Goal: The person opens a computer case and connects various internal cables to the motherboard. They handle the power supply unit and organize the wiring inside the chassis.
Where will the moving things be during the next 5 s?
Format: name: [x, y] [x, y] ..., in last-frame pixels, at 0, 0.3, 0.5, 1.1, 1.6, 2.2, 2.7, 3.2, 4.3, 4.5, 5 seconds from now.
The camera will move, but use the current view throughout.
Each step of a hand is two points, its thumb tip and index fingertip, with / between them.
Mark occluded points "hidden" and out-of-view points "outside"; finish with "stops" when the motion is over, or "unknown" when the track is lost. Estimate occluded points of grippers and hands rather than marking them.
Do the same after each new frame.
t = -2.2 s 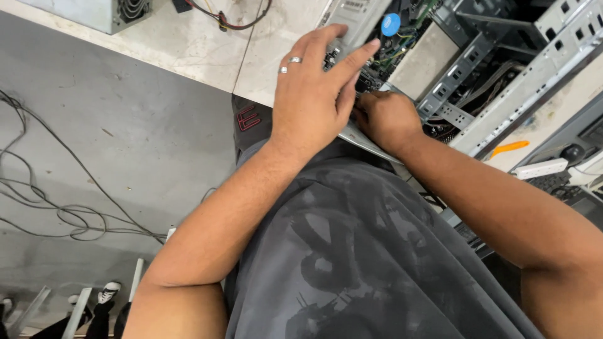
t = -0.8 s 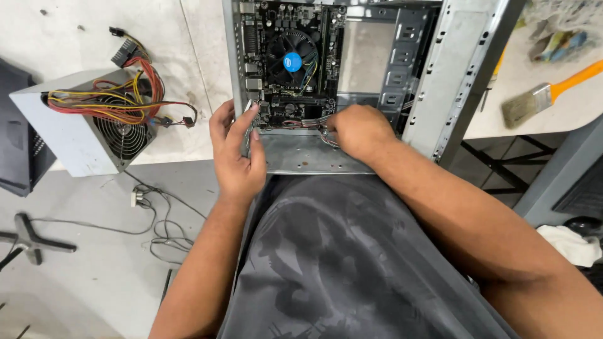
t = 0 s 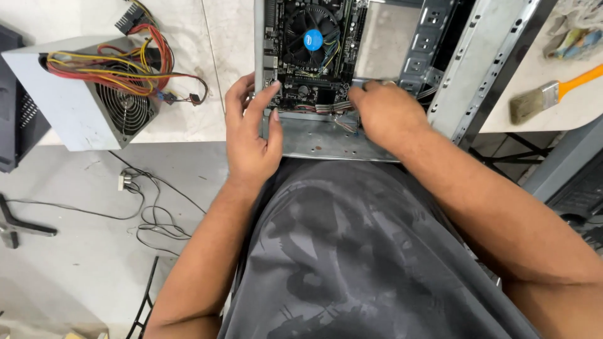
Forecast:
left hand: [272, 110]/[277, 82] [282, 114]/[279, 87] [318, 118]/[321, 107] [341, 115]/[340, 117] [340, 117]/[344, 112] [340, 105]/[335, 111] [326, 111]/[324, 116] [314, 111]/[317, 116] [314, 105]/[318, 111] [317, 104]/[321, 104] [315, 107]/[321, 114]
right hand: [366, 110]/[360, 104] [364, 115]/[367, 109] [361, 116]/[365, 118] [356, 113]/[351, 100] [350, 112]/[350, 104] [349, 116]/[348, 110] [343, 121]/[346, 116] stops

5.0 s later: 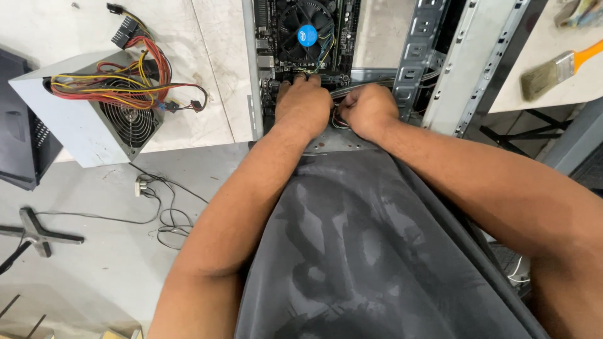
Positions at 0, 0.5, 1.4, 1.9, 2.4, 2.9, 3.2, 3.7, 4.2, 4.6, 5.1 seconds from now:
bundle of thin internal case cables: [336, 100] [340, 101] [354, 115] [352, 102] [361, 117] [348, 111] [343, 110] [334, 108] stops
left hand: [313, 103]/[320, 109] [353, 106]/[358, 108] [360, 114]/[361, 113] [360, 105]/[358, 109] [344, 113]/[340, 108] [343, 115]/[344, 112] [333, 109]/[337, 107] [311, 127]/[309, 125] [311, 124]/[316, 128] [309, 124]/[315, 127] [307, 125]/[314, 133]
right hand: [340, 112]/[344, 105] [513, 90]/[496, 89] [436, 99]/[428, 96] [468, 115]/[453, 116] [386, 109]/[380, 96] [352, 114]/[352, 107] [348, 117]/[349, 109] [348, 110]/[346, 109] [347, 107]/[347, 107] [342, 106]/[343, 108] [341, 109]/[346, 112]

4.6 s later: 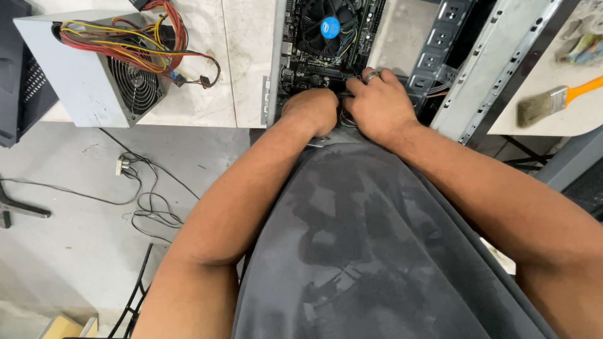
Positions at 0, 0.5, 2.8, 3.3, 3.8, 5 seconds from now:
open metal computer case: [403, 36] [403, 36] [375, 25] [386, 14] stops
grey power supply with coloured wires: [89, 70] [89, 70] [119, 56] [112, 47] [103, 57] [291, 62]
bundle of thin internal case cables: [343, 104] [343, 104] [378, 111] stops
left hand: [321, 114]/[324, 119] [317, 115]/[322, 125] [126, 111]/[19, 85] [107, 94]/[2, 66] [115, 99]/[19, 74] [309, 155]/[224, 66]
right hand: [353, 103]/[353, 106] [351, 107]/[355, 110] [446, 64]/outside unknown

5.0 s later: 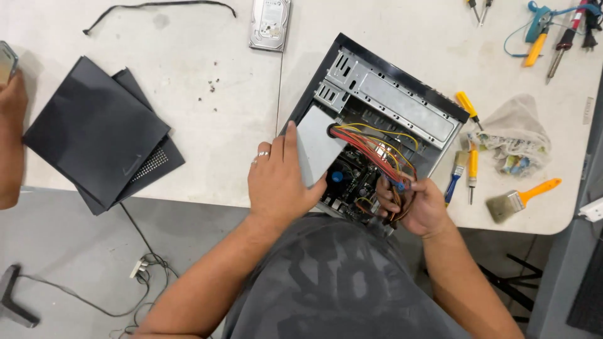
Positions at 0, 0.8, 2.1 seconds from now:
grey power supply with coloured wires: [314, 149] [312, 142] [337, 133]
left hand: [325, 176]/[290, 125] [320, 166]/[297, 135] [357, 158]/[346, 134]
right hand: [415, 188]/[385, 183] [385, 163]/[376, 171] [416, 161]/[426, 142]

